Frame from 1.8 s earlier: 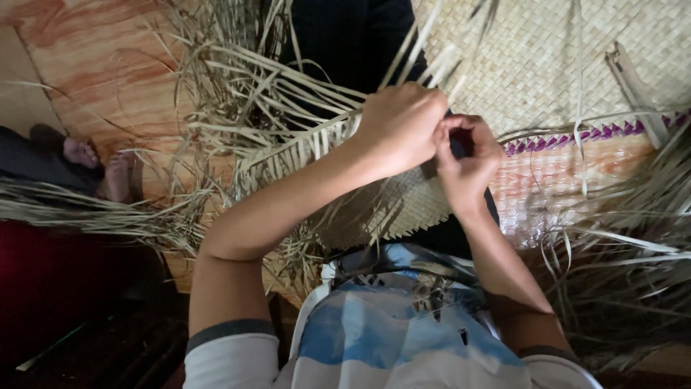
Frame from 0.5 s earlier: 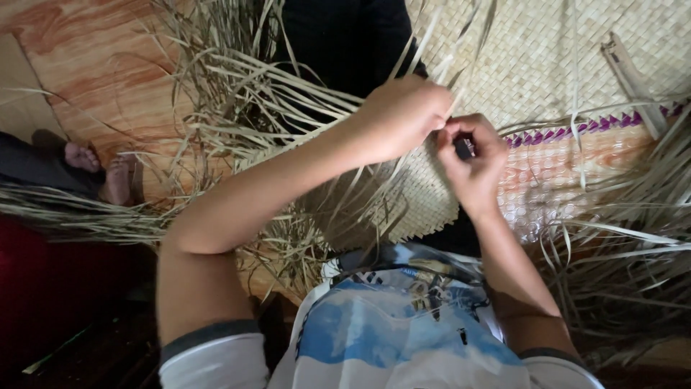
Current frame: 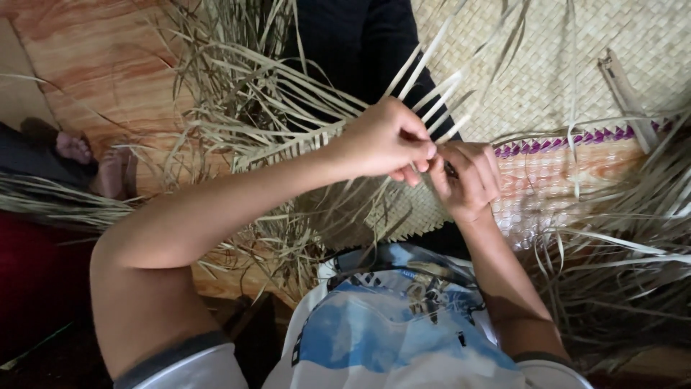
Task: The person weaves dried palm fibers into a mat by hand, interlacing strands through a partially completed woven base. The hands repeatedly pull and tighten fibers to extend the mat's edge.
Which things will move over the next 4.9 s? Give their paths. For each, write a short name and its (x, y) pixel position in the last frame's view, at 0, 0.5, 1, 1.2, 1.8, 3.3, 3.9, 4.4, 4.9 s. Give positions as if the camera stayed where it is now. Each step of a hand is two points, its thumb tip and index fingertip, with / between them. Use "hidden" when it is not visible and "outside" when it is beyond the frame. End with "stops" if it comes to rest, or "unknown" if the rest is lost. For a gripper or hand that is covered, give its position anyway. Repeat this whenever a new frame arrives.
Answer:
left hand: (432, 152)/(429, 158) (428, 151)/(428, 162) (429, 142)/(420, 157) (430, 133)/(438, 133) (422, 115)/(427, 121) (431, 121)/(433, 119) (429, 127)/(430, 135) (445, 125)/(438, 125) (442, 126)/(438, 131)
right hand: (436, 151)/(438, 150) (437, 147)/(439, 147) (441, 142)/(441, 144) (445, 138)/(447, 141) (442, 135)/(442, 133) (446, 137)/(449, 134) (444, 139)/(444, 137) (449, 139)/(446, 148) (443, 141)/(446, 145)

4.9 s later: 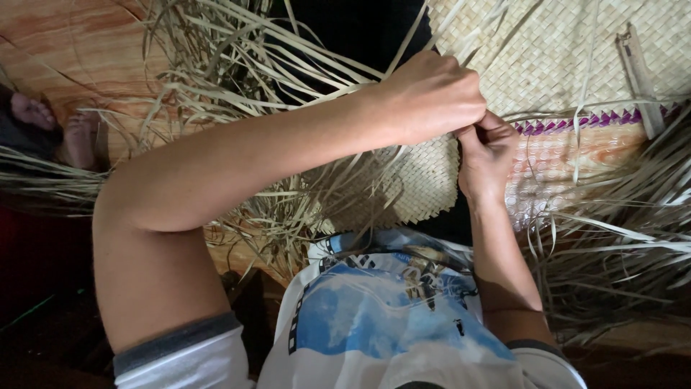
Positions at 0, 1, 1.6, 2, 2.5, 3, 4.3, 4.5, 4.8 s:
partly woven palm mat with loose strands: (378, 169) (376, 166) (374, 168) (375, 169) (379, 169) (379, 170) (383, 147) (382, 156) (377, 154)
left hand: (450, 100)/(444, 105) (452, 120)/(444, 121) (444, 106)/(440, 105) (434, 100)/(445, 94) (450, 101)/(448, 101) (439, 102)/(450, 101) (468, 79)/(445, 93) (473, 83)/(454, 95) (471, 86)/(459, 96)
right hand: (451, 117)/(453, 122) (452, 117)/(455, 112) (450, 113)/(449, 108) (451, 115)/(454, 106) (451, 114)/(453, 104) (454, 121)/(458, 108) (465, 90)/(462, 89) (469, 90)/(473, 87) (478, 90)/(478, 88)

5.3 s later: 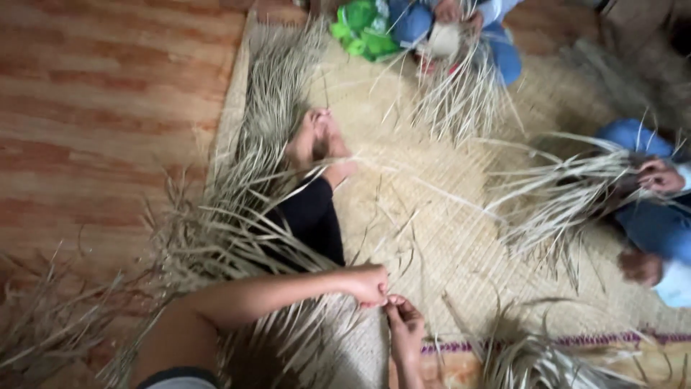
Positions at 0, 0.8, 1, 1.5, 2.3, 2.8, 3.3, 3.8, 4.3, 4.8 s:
partly woven palm mat with loose strands: (313, 333) (320, 323) (327, 332) (325, 325) (322, 326) (323, 326) (321, 326) (316, 330) (314, 339) (330, 368)
left hand: (382, 299)/(369, 308) (374, 292)/(368, 299) (375, 297)/(369, 307) (375, 294)/(368, 291) (380, 288)/(374, 296) (380, 292)/(371, 291) (371, 294)/(368, 293) (372, 291)/(366, 302) (369, 300)/(368, 310) (390, 315)/(390, 308)
right hand: (387, 302)/(387, 300) (379, 303)/(381, 301) (384, 309)/(382, 308) (379, 304)/(378, 302) (382, 298)/(382, 294) (377, 297)/(375, 295) (373, 302)/(371, 298) (378, 301)/(377, 300) (380, 305)/(379, 304) (386, 338)/(383, 338)

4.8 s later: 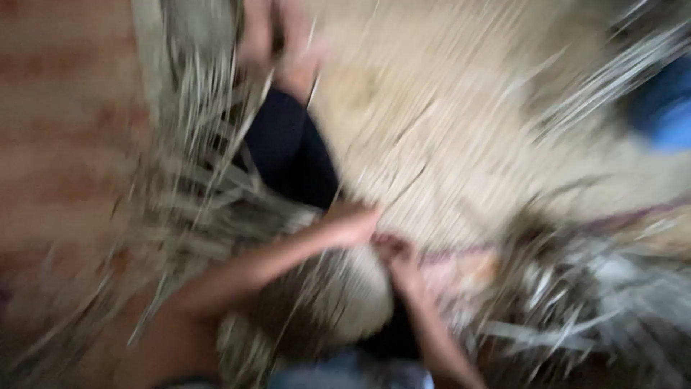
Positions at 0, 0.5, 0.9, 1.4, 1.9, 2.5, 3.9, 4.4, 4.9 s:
partly woven palm mat with loose strands: (318, 281) (329, 290) (328, 304) (328, 306) (328, 303) (328, 301) (317, 269) (312, 270) (308, 273)
left hand: (371, 222)/(372, 212) (376, 225)/(378, 225) (375, 245)/(372, 255) (380, 249)/(377, 249) (383, 252)/(384, 245) (371, 246)/(368, 247) (365, 236)/(363, 226) (367, 230)/(348, 219) (365, 230)/(351, 218)
right hand: (379, 240)/(376, 240) (387, 244)/(385, 238) (379, 260)/(381, 268) (377, 255)/(385, 271) (378, 255)/(384, 267) (374, 256)/(377, 253) (377, 233)/(382, 231) (370, 240)/(377, 230) (374, 224)/(374, 229)

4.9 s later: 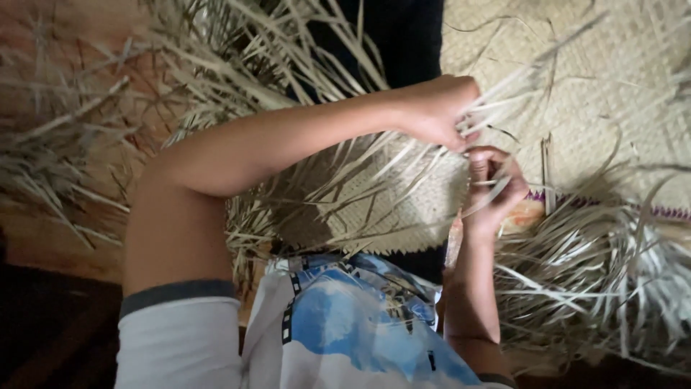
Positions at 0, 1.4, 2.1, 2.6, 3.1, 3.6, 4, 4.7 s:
left hand: (464, 152)/(461, 132) (444, 169)/(458, 156) (458, 161)/(455, 154) (457, 150)/(453, 153) (456, 151)/(441, 138) (456, 146)/(445, 143) (457, 154)/(435, 139) (449, 148)/(439, 137)
right hand: (478, 148)/(473, 154) (462, 188)/(462, 186) (462, 176)/(470, 156) (469, 155)/(471, 155) (460, 158)/(467, 153) (447, 163)/(466, 151) (470, 145)/(459, 142) (454, 149)/(458, 147)

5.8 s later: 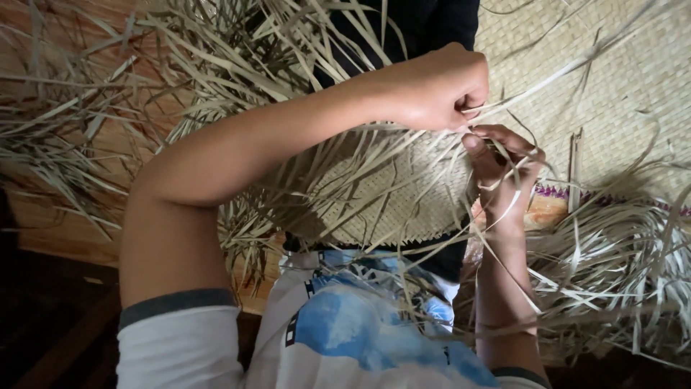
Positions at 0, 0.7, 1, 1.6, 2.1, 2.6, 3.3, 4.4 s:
left hand: (462, 115)/(440, 108) (463, 122)/(455, 133) (464, 117)/(463, 108) (453, 109)/(444, 123) (454, 106)/(437, 115) (470, 121)/(473, 129) (469, 140)/(496, 100) (442, 111)/(441, 110)
right hand: (468, 137)/(469, 135) (469, 131)/(470, 119) (460, 132)/(470, 124) (451, 132)/(470, 124) (453, 126)/(461, 126) (478, 122)/(477, 113) (458, 127)/(469, 118) (457, 130)/(466, 117)

